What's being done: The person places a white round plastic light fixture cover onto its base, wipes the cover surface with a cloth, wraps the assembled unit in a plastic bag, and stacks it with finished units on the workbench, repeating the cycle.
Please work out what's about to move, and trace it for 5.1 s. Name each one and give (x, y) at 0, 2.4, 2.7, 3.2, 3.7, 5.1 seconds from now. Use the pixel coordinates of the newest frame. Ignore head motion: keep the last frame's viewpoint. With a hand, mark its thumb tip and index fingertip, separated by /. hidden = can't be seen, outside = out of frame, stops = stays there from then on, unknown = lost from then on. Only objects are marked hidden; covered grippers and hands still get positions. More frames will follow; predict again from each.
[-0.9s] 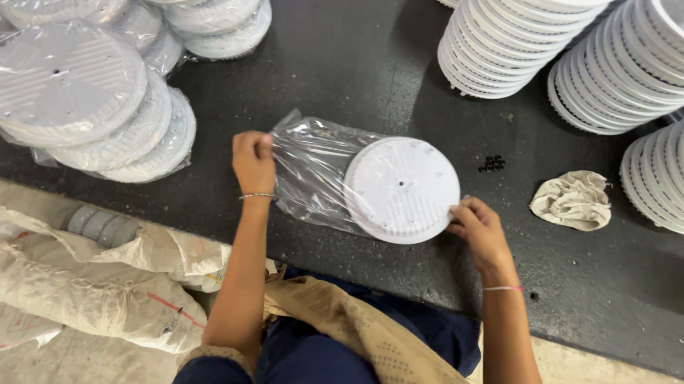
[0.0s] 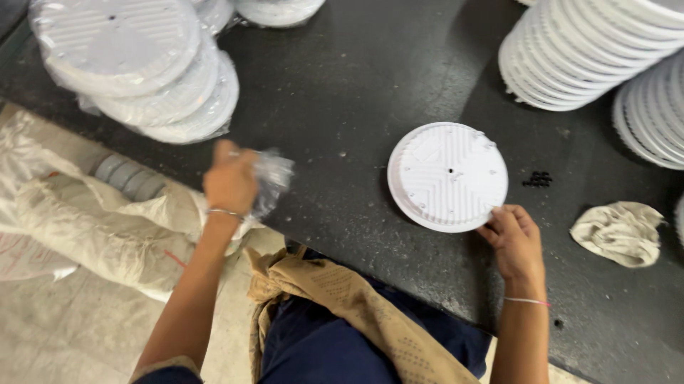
white round ribbed fixture housing: (450, 175) (430, 172) (433, 176) (432, 174) (424, 178) (424, 178)
small black rubber grommet: hidden hidden hidden hidden (519, 176) (431, 172)
right hand: (500, 209)/(496, 211) (469, 208)/(467, 207) (473, 216)/(474, 211) (476, 215)/(476, 206) (516, 183)/(520, 174) (434, 179)/(437, 165)

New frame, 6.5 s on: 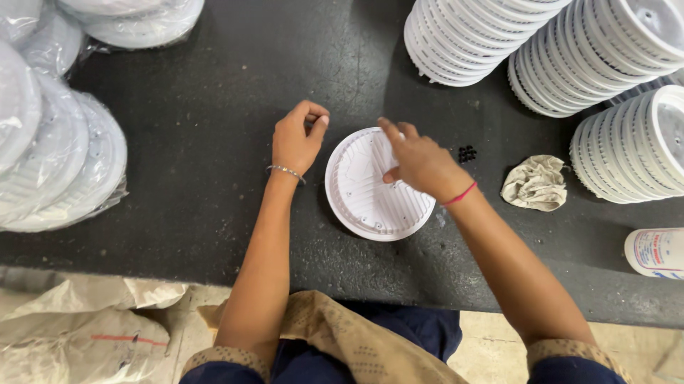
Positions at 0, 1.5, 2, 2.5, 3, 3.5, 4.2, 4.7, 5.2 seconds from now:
white round ribbed fixture housing: (381, 182) (469, 180) (438, 228) (432, 233) (418, 202) (434, 201) outside outside outside
small black rubber grommet: hidden (463, 198) (438, 227) (430, 233) (416, 204) (430, 201) hidden hidden hidden
left hand: (324, 117)/(323, 115) (393, 175)/(393, 141) (362, 182)/(405, 168) (368, 189)/(394, 185) (355, 180)/(380, 167) (369, 177)/(389, 162) (259, 195)/(267, 181) (234, 195)/(242, 186) (287, 137)/(293, 129)
right hand: (386, 183)/(382, 119) (563, 221)/(524, 188) (559, 243)/(506, 197) (568, 250)/(509, 205) (491, 256)/(491, 234) (436, 270)/(439, 252) outside (681, 179)/(682, 169) (477, 233)/(479, 217)

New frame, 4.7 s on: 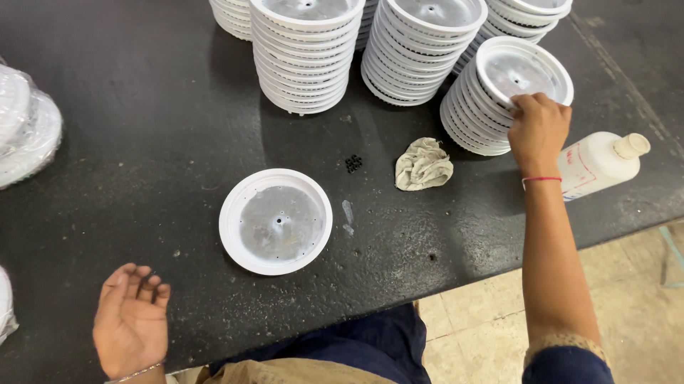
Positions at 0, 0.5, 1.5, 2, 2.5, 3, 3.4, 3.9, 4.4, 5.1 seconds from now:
white round ribbed fixture housing: (524, 75) (504, 78) stops
white round ribbed fixture housing: (276, 221) (276, 221) (288, 174) (277, 212) (277, 213) (278, 213) stops
small black rubber grommet: hidden hidden hidden hidden hidden (352, 165) (362, 173) (352, 169) (272, 207) (273, 207)
left hand: (119, 281)/(130, 269) (155, 209)/(162, 199) (169, 175)/(201, 165) (232, 184)/(248, 180) (229, 184)/(245, 179) (230, 185)/(245, 179) (231, 187)/(245, 181) (235, 185)/(247, 178) (237, 182)/(250, 176) (240, 181)/(252, 176)
right hand: (518, 112)/(514, 105) (356, 226)/(351, 211) (327, 187)/(319, 181) (354, 166)/(353, 154) (361, 164)/(360, 158) (353, 168)/(354, 160) (366, 180)/(369, 168) (353, 169)/(357, 163) (277, 211)/(270, 199) (278, 211)/(269, 201)

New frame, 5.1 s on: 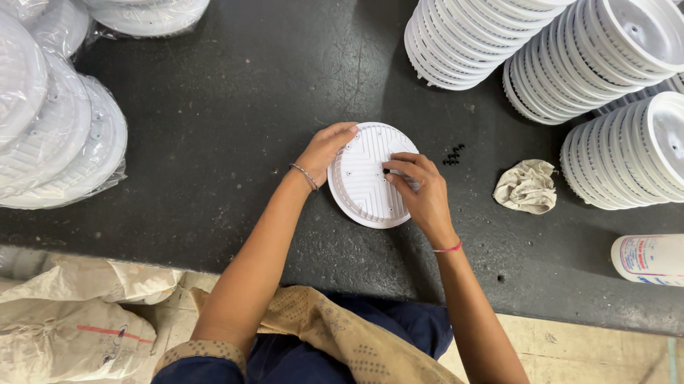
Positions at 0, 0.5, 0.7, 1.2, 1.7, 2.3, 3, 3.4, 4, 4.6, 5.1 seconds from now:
white round ribbed fixture housing: (375, 174) (375, 176) (376, 176) (374, 176) (376, 175) (467, 223) outside outside hidden hidden hidden
pair of white round ribbed fixture housings: (13, 77) (13, 77) (13, 77) (13, 77) (13, 77) (13, 77) (13, 77) (13, 77) (13, 77) (13, 77) outside
clear plastic bag: (13, 77) (13, 77) (13, 77) (13, 77) (13, 77) (13, 77) (13, 77) (13, 77) (13, 77) (13, 77) outside
small black rubber grommet: (386, 171) (386, 171) (386, 172) hidden hidden (404, 218) hidden hidden hidden hidden hidden
left hand: (354, 130)/(362, 129) (355, 130)/(363, 129) (358, 131)/(365, 128) (362, 136)/(364, 128) (367, 147)/(365, 127) (346, 137)/(369, 129) (336, 127)/(346, 122) (334, 127)/(345, 120) (351, 120)/(360, 113) outside outside
right hand: (388, 177)/(385, 164) (390, 178)/(388, 162) (402, 168)/(403, 147) (388, 177)/(389, 116) (383, 180)/(382, 120) (457, 205)/(446, 193) outside (662, 166)/(668, 159) unknown

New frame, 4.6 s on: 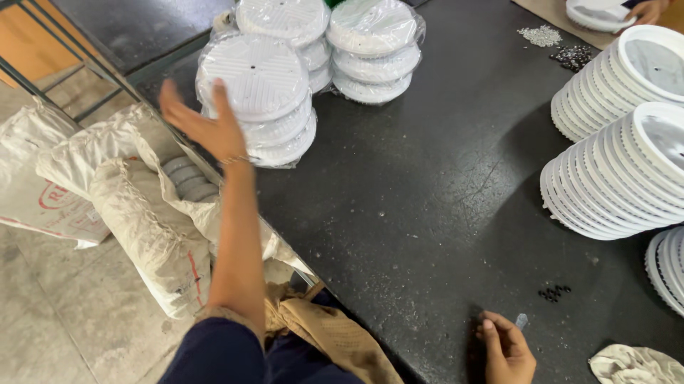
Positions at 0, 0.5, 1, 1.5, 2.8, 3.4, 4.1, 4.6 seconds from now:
pair of white round ribbed fixture housings: (252, 77) (253, 78) (319, 115) (454, 295) (476, 301) (473, 309) (442, 279) (443, 291)
clear plastic bag: (252, 77) (253, 78) (319, 115) (461, 291) (474, 298) (477, 311) (445, 279) (457, 297)
left hand: (226, 80)/(178, 78) (225, 68)/(208, 61) (284, 115)/(263, 87) (402, 282)/(404, 271) (480, 304)/(477, 298) (458, 257)/(455, 256) (487, 271)/(484, 267) (505, 287)/(501, 279)
right hand: (489, 323)/(489, 314) (485, 322)/(483, 314) (464, 317)/(467, 305) (467, 340)/(531, 287) (482, 330)/(492, 321) (536, 358)/(536, 352) (475, 331)/(483, 326) (492, 362)/(481, 348)

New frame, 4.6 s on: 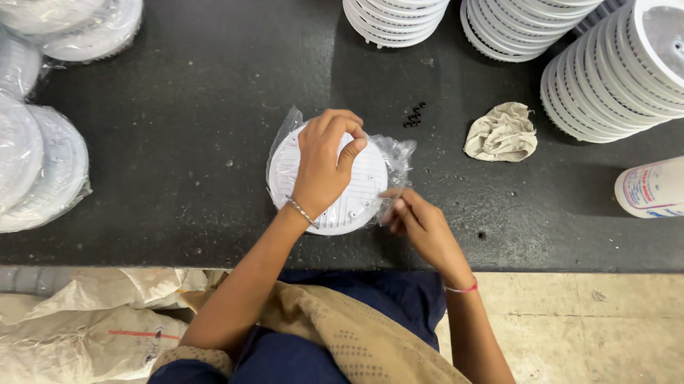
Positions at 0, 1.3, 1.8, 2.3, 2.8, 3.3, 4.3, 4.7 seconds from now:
pair of white round ribbed fixture housings: (327, 179) (342, 172) (353, 161) (339, 156) stops
clear plastic bag: (342, 174) (266, 158) (234, 144) (255, 94) (272, 94) (270, 97) (268, 99) (275, 103)
left hand: (362, 137)/(354, 133) (208, 138)/(213, 142) (77, 109)/(111, 131) (260, 119)/(220, 79) (261, 103)/(263, 102) (273, 98)/(255, 106) (261, 105)/(255, 99) (261, 107)/(256, 101)
right hand: (398, 201)/(386, 197) (401, 170)/(397, 169) (408, 173)/(404, 174) (413, 158)/(415, 154) (425, 110)/(426, 102) (424, 115)/(429, 106) (423, 117)/(428, 107) (417, 110)/(423, 99)

